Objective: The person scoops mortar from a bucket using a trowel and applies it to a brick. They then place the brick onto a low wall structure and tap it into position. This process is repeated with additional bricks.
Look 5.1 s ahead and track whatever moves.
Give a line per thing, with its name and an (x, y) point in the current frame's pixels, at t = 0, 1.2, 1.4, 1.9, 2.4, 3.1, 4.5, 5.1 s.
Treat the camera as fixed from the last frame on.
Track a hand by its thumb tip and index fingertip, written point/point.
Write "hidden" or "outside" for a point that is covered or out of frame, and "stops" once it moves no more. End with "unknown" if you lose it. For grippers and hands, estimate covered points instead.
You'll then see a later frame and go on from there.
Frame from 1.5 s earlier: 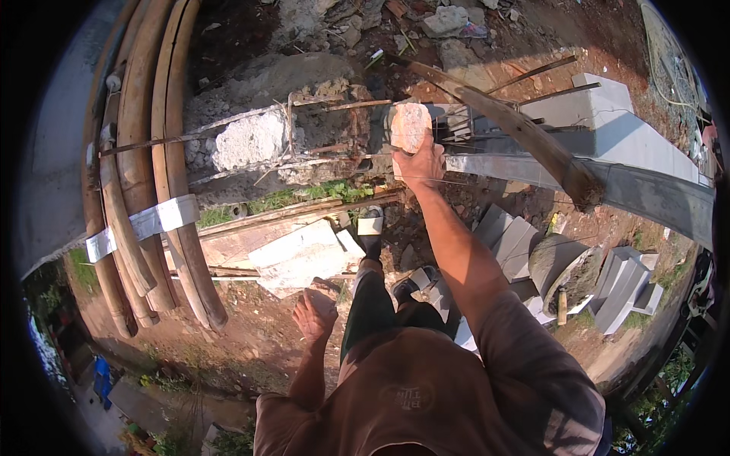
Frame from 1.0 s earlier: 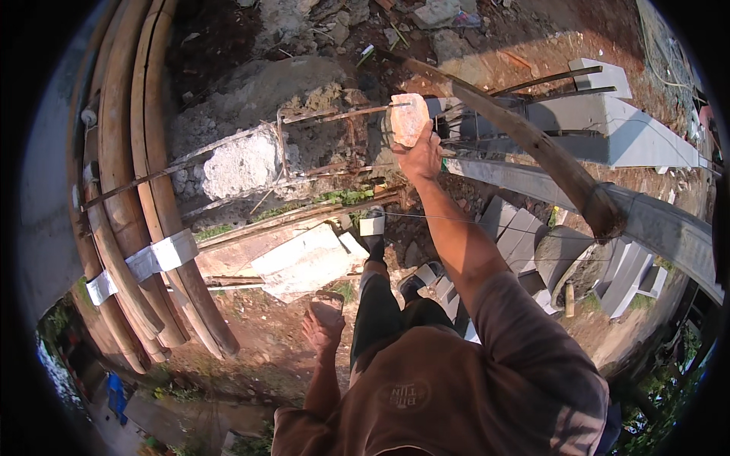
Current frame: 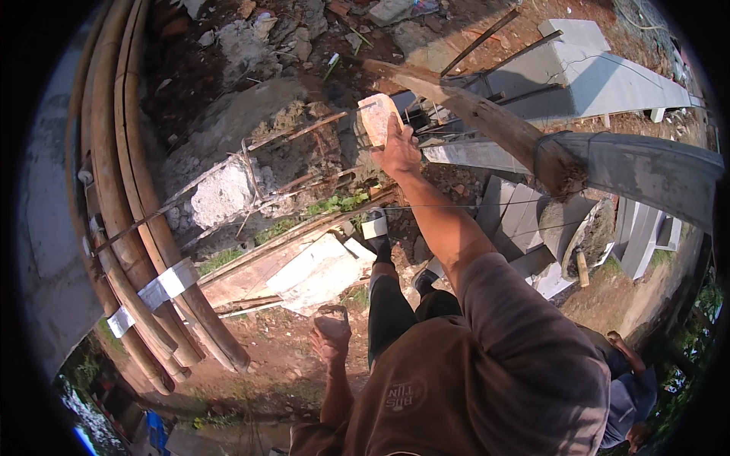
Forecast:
half brick: (331, 316) (465, 303) (529, 337) (542, 357) (548, 374) (521, 351) (421, 253) (351, 142)
metal-handled hatchet: hidden (547, 297) (547, 297) (534, 291) (528, 281) (556, 323) (545, 315) (545, 315)
left hand: (348, 328)/(314, 320) (433, 289)/(422, 263) (480, 304)/(486, 287) (510, 318)/(512, 301) (510, 335)/(509, 304) (464, 294)/(495, 273) (386, 219)/(400, 207) (365, 189)/(373, 192)
right hand: (375, 154)/(397, 114) (451, 286)/(440, 266) (508, 319)/(505, 293) (515, 309)/(528, 302) (516, 303)/(523, 296) (539, 329)/(537, 330) (423, 230)/(422, 215) (366, 152)/(383, 135)

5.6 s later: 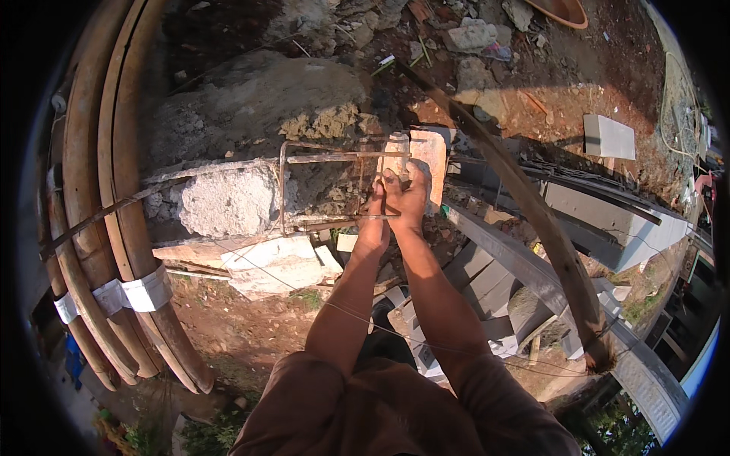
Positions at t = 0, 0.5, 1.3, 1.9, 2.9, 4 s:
metal-handled hatchet: (500, 391) (500, 391) (500, 391) (500, 391) (500, 391) (480, 351)
left hand: (375, 187)/(389, 182) (380, 176)/(385, 175) (389, 181)/(384, 191) (392, 178)/(382, 186) (284, 314)/(283, 318) (380, 271)/(377, 266)
right hand: (388, 173)/(408, 164) (402, 171)/(403, 162) (395, 144)/(394, 127) (398, 126)/(394, 117) (433, 368)/(438, 358) (463, 361)/(469, 363)

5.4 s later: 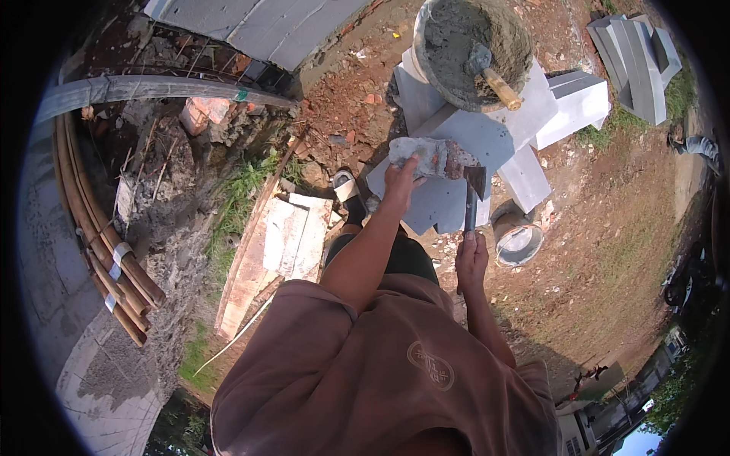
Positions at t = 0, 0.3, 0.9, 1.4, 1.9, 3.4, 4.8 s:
metal-handled hatchet: (472, 199) (448, 191) (462, 189) (479, 148) (487, 147) (481, 156) (481, 156)
mortar-crusted brick chunk: (436, 157) (436, 166) (460, 195) (460, 195) (460, 195) (309, 170) (255, 182)
gray mortar fragment: hidden hidden (390, 161) (382, 163) (357, 173) (447, 163) (447, 163)
left hand: (416, 154)/(414, 153) (406, 154)/(398, 151) (392, 162)/(387, 161) (382, 166)/(380, 167) (354, 174)/(352, 175) (335, 193)/(309, 166) (237, 170)/(264, 152)
right hand: (471, 234)/(465, 243) (448, 224)/(444, 230) (456, 213)/(457, 220) (481, 179)/(482, 187) (485, 172)/(479, 186) (355, 164)/(373, 153) (464, 183)/(477, 182)

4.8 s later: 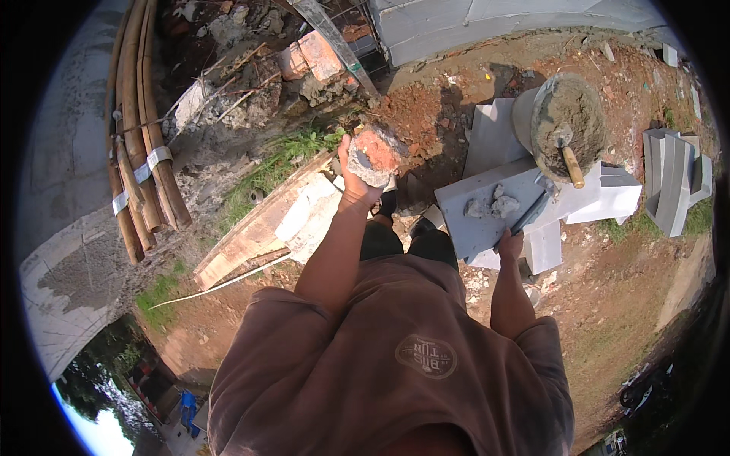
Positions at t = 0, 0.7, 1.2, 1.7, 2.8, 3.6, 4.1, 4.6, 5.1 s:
mortar-crusted brick chunk: (376, 155) (374, 216) (323, 256) (327, 262) (336, 205) (524, 194) stops
gray mortar fragment: (505, 205) (510, 205) (318, 104) (312, 88) (305, 89) stops
wooden-handled trowel: (567, 152) (567, 152) (567, 152) (567, 152) (567, 152) (567, 152) (571, 142) (579, 126) (576, 124)
left hand: (342, 135)/(373, 132) (351, 198)/(378, 195) (306, 250)/(329, 248) (311, 259)/(332, 253) (326, 192)/(336, 191) (311, 225)/(302, 224) (397, 198)/(392, 196) (527, 138)/(516, 138) (532, 138)/(527, 141)
right hand: (507, 227)/(516, 230) (507, 212)/(518, 204) (319, 107)/(326, 102) (317, 94)/(325, 93) (346, 182)/(359, 180) (509, 198)/(533, 197) (560, 156)/(571, 158) (582, 150)/(581, 149) (579, 143)/(580, 138)

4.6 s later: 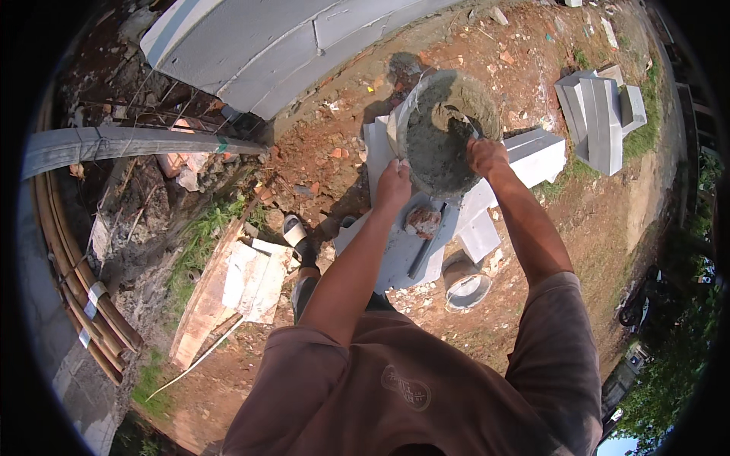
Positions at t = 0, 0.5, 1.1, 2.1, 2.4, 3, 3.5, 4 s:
wooden-handled trowel: (465, 125) (460, 127) (455, 149) (415, 189) (261, 180) (217, 180) (197, 194) (199, 183)
left hand: (406, 162)/(398, 161) (412, 161)/(409, 162) (406, 162)/(401, 162) (242, 213)/(257, 206) (194, 212)/(211, 197) (190, 203)/(209, 186) (181, 207)/(194, 185) (181, 205)/(198, 190)
right hand: (474, 151)/(474, 147) (468, 147)/(469, 139) (459, 165)/(469, 165) (460, 211)/(458, 209) (295, 188)/(301, 177) (237, 196)/(243, 184) (209, 204)/(217, 191) (217, 195)/(222, 176)

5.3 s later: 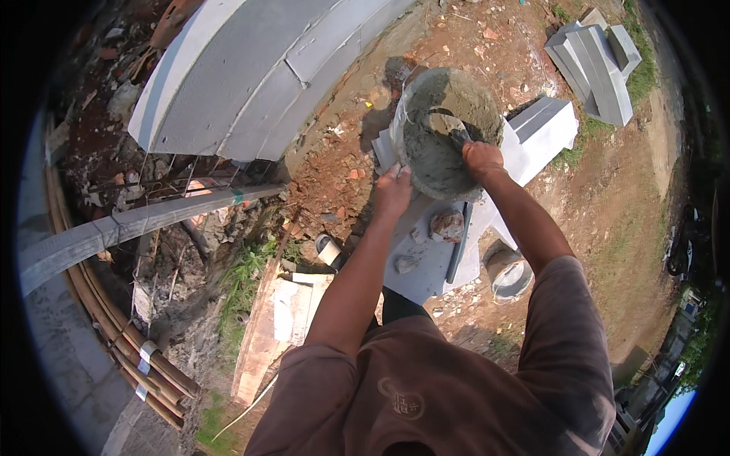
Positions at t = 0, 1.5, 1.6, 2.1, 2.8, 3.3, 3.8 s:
wooden-handled trowel: (452, 128) (238, 248) (219, 231) (202, 231) (205, 232) (464, 218) (465, 164)
left hand: (408, 168)/(405, 163) (132, 329)/(126, 329) (123, 336)/(117, 335) (133, 372)/(127, 379) (135, 369)/(131, 375) (239, 329)/(237, 321) (414, 179)/(410, 178)
right hand: (469, 150)/(471, 153) (263, 273)/(267, 262) (238, 263)/(245, 245) (220, 256)/(223, 238) (222, 259)/(227, 238) (469, 240)/(478, 213) (484, 177)/(482, 172)

